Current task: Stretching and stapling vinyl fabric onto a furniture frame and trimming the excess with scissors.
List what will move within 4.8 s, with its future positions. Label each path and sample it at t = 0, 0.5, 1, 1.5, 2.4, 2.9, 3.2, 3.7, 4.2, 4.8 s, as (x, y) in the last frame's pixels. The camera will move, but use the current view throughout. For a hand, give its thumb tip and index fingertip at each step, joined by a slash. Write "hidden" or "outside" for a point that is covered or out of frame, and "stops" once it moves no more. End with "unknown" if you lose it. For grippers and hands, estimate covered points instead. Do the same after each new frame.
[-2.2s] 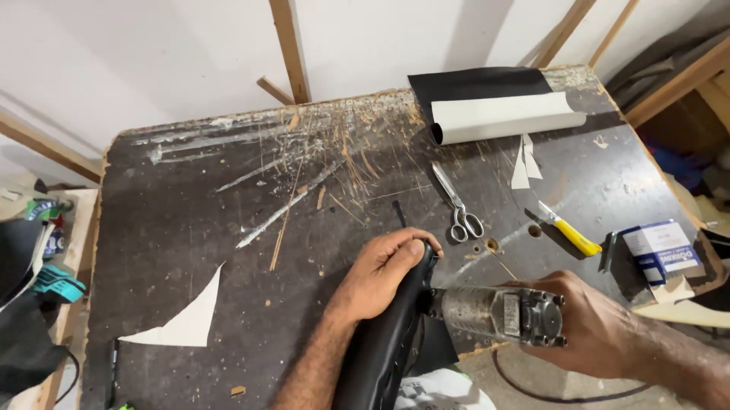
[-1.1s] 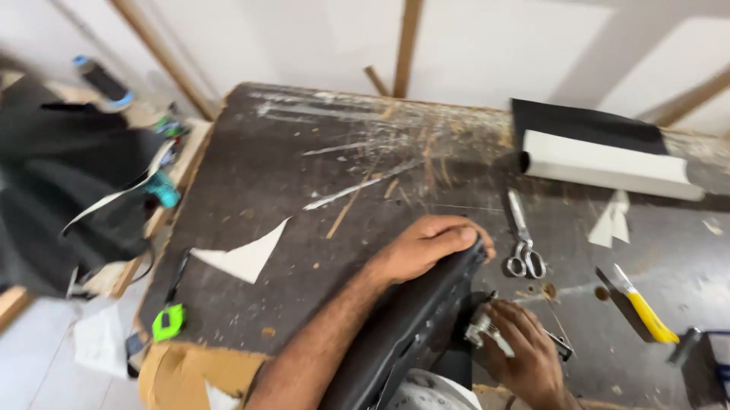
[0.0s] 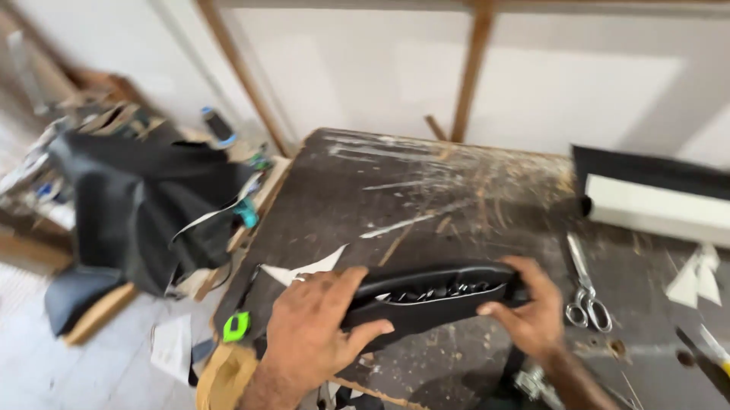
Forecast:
black vinyl-covered curved furniture frame: (394, 305) (493, 282) (508, 279) (509, 271) (493, 273) (479, 281) (475, 282) (477, 288) (478, 280) (469, 284)
silver pneumatic staple gun with hose: (536, 385) (536, 385) (536, 385) (536, 385) (536, 385) (563, 394) (602, 364) (595, 337) (588, 338) (573, 340)
left hand: (391, 326)/(359, 272) (499, 285)/(492, 254) (511, 285)/(511, 275) (518, 274)/(498, 280) (494, 284)/(474, 265) (492, 284)/(479, 262) (494, 288)/(478, 268) (484, 290)/(494, 261) (471, 271)/(506, 228) (471, 267)/(499, 222)
right hand: (478, 306)/(499, 261) (538, 307)/(554, 290) (529, 283)/(522, 279) (527, 285)/(526, 277) (524, 276)/(524, 277) outside/(555, 368) (599, 382)/(612, 403) (588, 340)/(614, 389) (580, 352)/(607, 390) (561, 354)/(593, 409)

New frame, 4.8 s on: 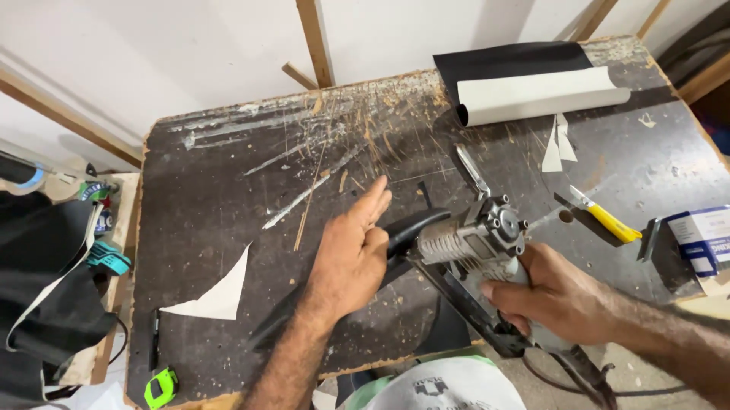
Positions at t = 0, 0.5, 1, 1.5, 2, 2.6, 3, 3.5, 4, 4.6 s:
black vinyl-covered curved furniture frame: (376, 256) (382, 250) (414, 237) (415, 238) (396, 246) (397, 254) (393, 257) (390, 254) (412, 245) (401, 250)
silver pneumatic staple gun with hose: (485, 268) (498, 270) (522, 274) (522, 274) (522, 274) (508, 251) (498, 249) (517, 233) (526, 234) (536, 234)
left hand: (372, 238)/(383, 177) (399, 229)/(399, 190) (436, 218)/(430, 210) (441, 212)/(432, 218) (436, 222)/(394, 221) (427, 220)/(391, 225) (429, 220)/(391, 227) (429, 221)/(394, 226) (446, 187)/(421, 186) (439, 156)/(426, 188)
right hand: (480, 290)/(519, 327) (508, 295)/(506, 278) (467, 241)/(466, 226) (450, 211)/(451, 204) (472, 259)/(470, 231) (495, 244)/(503, 257) (483, 241)/(477, 256) (497, 231)/(488, 245) (501, 230)/(484, 245) (497, 238)/(513, 266)

